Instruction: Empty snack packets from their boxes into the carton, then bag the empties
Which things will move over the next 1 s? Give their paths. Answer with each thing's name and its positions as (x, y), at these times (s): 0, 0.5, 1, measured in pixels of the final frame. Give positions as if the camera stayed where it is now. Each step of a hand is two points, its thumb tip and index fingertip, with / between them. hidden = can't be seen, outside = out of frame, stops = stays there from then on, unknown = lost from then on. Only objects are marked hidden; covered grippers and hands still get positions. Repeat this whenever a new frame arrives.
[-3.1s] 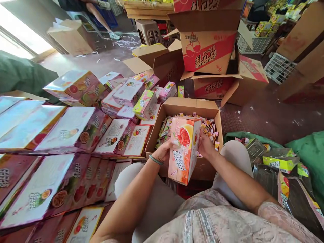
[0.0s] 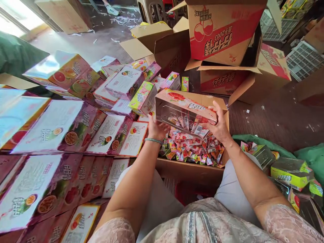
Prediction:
orange and pink grapefruit snack box: (184, 113) (186, 118) (196, 121)
left hand: (154, 111)/(164, 116) (152, 110)/(168, 109) (162, 114)/(177, 115)
right hand: (199, 124)/(210, 102) (213, 123)/(216, 95) (222, 123)/(220, 94)

